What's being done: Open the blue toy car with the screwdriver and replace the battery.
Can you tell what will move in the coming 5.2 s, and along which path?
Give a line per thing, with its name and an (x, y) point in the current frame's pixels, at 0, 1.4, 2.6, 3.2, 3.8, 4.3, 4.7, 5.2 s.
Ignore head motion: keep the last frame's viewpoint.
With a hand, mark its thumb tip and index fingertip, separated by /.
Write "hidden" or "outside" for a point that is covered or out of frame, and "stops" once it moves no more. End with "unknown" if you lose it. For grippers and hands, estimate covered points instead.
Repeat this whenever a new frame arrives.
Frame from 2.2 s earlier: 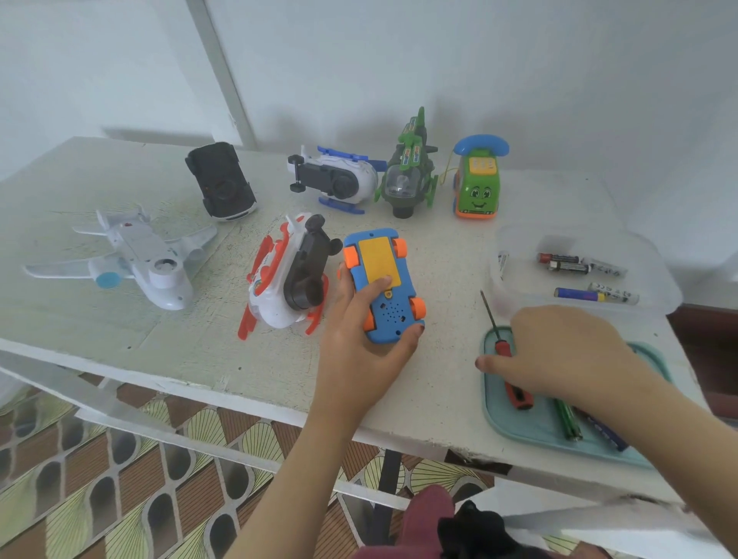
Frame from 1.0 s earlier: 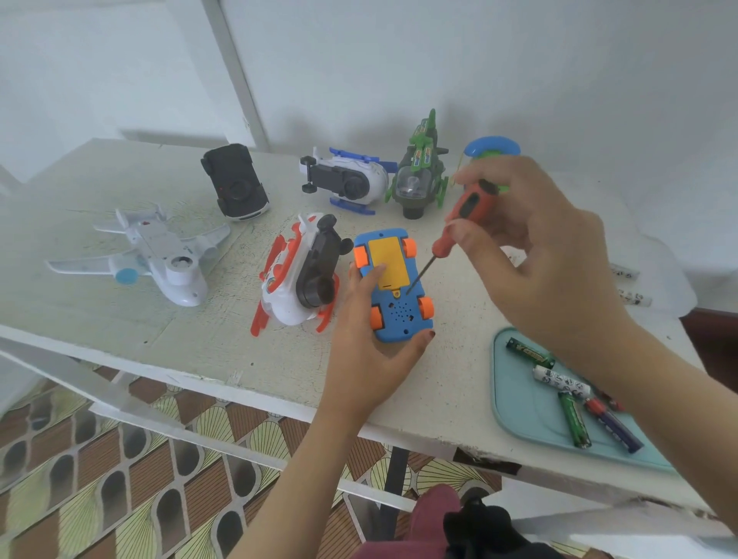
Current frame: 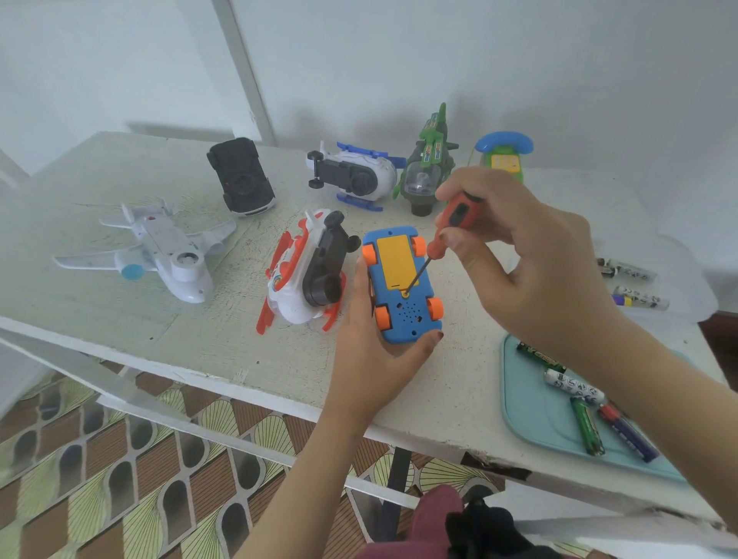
red-handled screwdriver: (441, 244) (433, 243) (423, 248) (424, 250) (427, 246) (427, 244) (427, 245) (450, 245)
right hand: (453, 226)/(442, 193) (447, 193)/(420, 154) (422, 208)/(400, 159) (425, 210)/(402, 161) (446, 195)/(420, 132) (433, 186)/(404, 142) (423, 213)/(402, 168) (477, 217)/(437, 166)

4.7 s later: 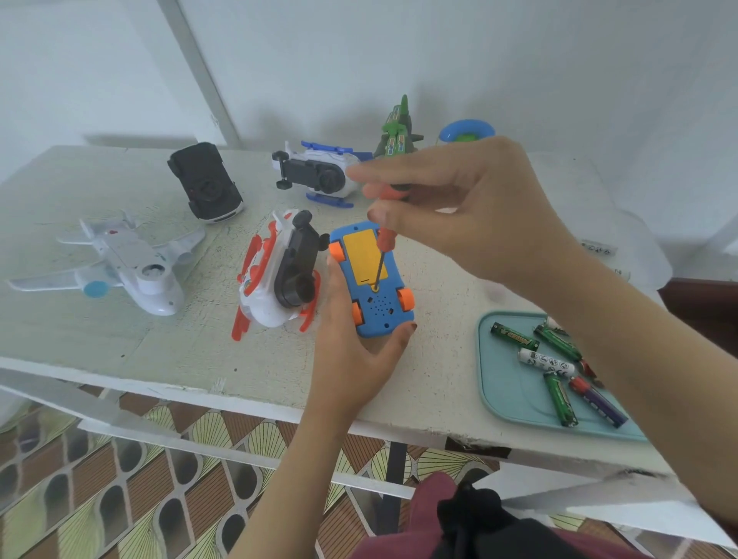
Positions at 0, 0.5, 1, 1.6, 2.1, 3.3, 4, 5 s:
blue and yellow toy phone car: (371, 279) (380, 276) (390, 271) (376, 272) (374, 272) (374, 272) (387, 278) (380, 275)
red-handled screwdriver: (386, 236) (410, 234) (418, 235) (421, 241) (433, 244) (447, 286) (468, 282) (532, 310)
left hand: (415, 317)/(338, 252) (406, 322)/(354, 258) (423, 313)/(365, 257) (399, 304)/(355, 260) (398, 300)/(349, 260) (400, 302)/(353, 265) (409, 311)/(365, 268) (402, 306)/(358, 266)
right hand: (379, 204)/(354, 160) (433, 204)/(389, 156) (417, 205)/(410, 163) (445, 225)/(427, 165) (425, 199)/(477, 240) (452, 286)/(493, 305) (491, 292)/(496, 281) (560, 327)/(567, 314)

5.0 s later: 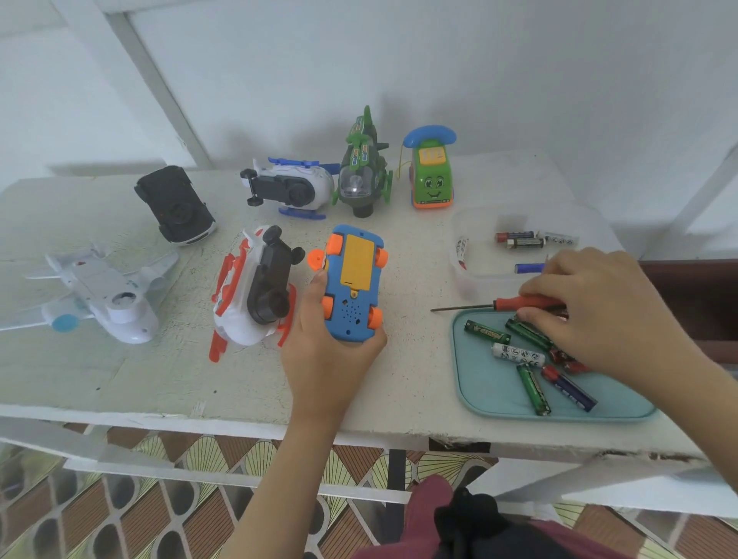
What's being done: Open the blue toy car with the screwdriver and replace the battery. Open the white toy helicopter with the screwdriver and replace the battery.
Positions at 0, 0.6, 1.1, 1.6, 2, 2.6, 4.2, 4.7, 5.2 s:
blue and yellow toy phone car: (351, 284) (340, 278) (353, 225) (391, 213) (419, 210) (440, 178) (271, 197) (278, 181) (263, 164)
white toy helicopter with blue skids: (289, 188) (289, 188) (289, 188) (289, 188) (298, 188) (296, 189) hidden hidden outside
left hand: (375, 312)/(328, 277) (373, 308)/(321, 276) (371, 255)/(331, 232) (282, 191)/(281, 165) (267, 177)/(275, 146) (288, 202)/(264, 169) unknown
right hand: (529, 319)/(534, 306) (498, 296)/(489, 297) (390, 239)/(359, 257) (410, 217)/(381, 224) (457, 199)/(408, 221) (484, 162)/(425, 185) (241, 186)/(289, 174) (241, 168)/(279, 176) (207, 131)/(251, 173)

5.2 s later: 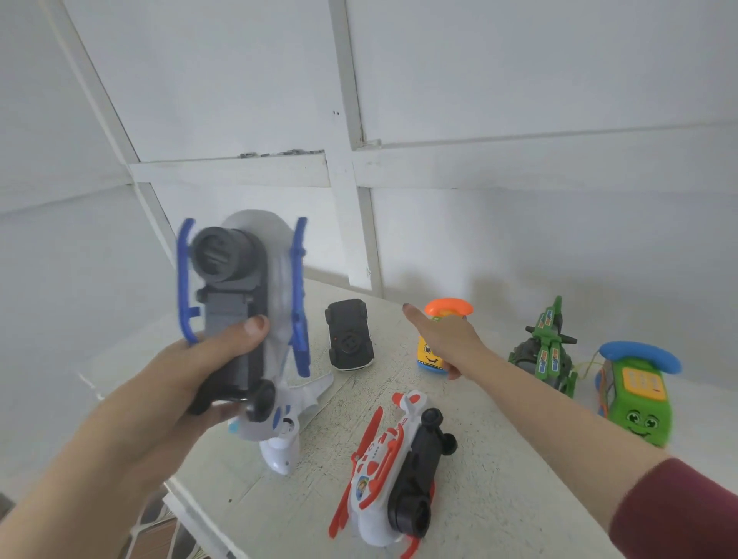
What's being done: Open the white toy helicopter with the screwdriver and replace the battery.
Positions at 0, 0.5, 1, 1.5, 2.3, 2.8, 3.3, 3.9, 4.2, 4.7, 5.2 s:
white toy helicopter with blue skids: (244, 320) (444, 362) (574, 475) (568, 516) (567, 532) (569, 546) (572, 549) outside outside (560, 540) (557, 533)
left hand: (277, 311)/(288, 324) (482, 423)/(434, 389) outside/(535, 438) outside/(541, 530) outside/(507, 505) outside/(496, 508) outside/(498, 511) outside/(519, 527) outside/(506, 526) outside/(498, 521) outside/(495, 520)
right hand: (406, 303)/(428, 346) (441, 370)/(447, 325) (567, 438)/(548, 432) outside outside outside outside outside outside/(652, 535) outside/(672, 524) outside/(657, 518)

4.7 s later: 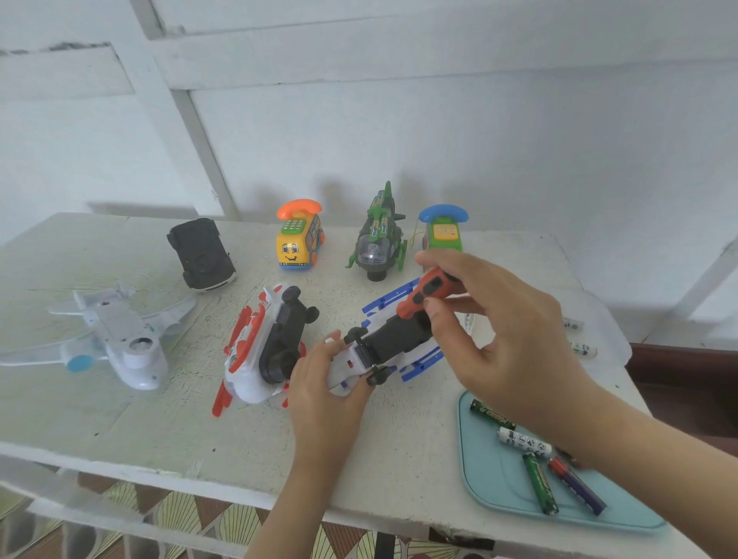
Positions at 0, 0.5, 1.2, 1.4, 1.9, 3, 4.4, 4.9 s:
red-handled screwdriver: (409, 307) (404, 308) (404, 313) (408, 310) (392, 304) (382, 301) (389, 318) (403, 317)
left hand: (375, 368)/(348, 343) (372, 371)/(347, 345) (376, 376)/(352, 353) (375, 374)/(353, 356) (374, 371)/(354, 350) (369, 370)/(345, 359) stops
right hand: (431, 295)/(415, 258) (427, 298)/(408, 258) (431, 295)/(408, 258) (437, 291)/(417, 255) (392, 295)/(382, 260) (385, 255)/(378, 240) (393, 312)/(394, 274) (416, 285)/(421, 255)

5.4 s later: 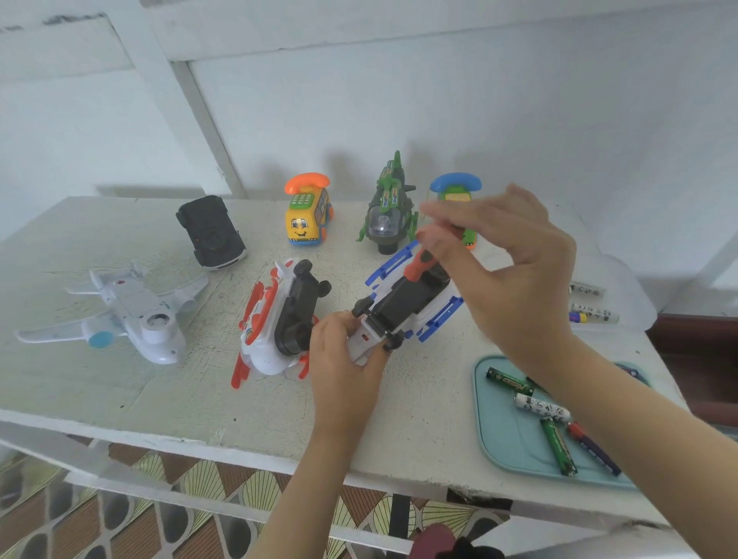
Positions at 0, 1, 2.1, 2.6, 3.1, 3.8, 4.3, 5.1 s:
red-handled screwdriver: (415, 270) (409, 258) (455, 335) (444, 365) (440, 302) (430, 280) (416, 283) (406, 276)
right hand: (430, 218)/(426, 204) (428, 200)/(401, 186) (459, 337)/(476, 346) (441, 375)/(464, 383) (441, 308)/(464, 291) (440, 268)/(448, 242) (425, 270)/(429, 256) (415, 263)/(404, 238)

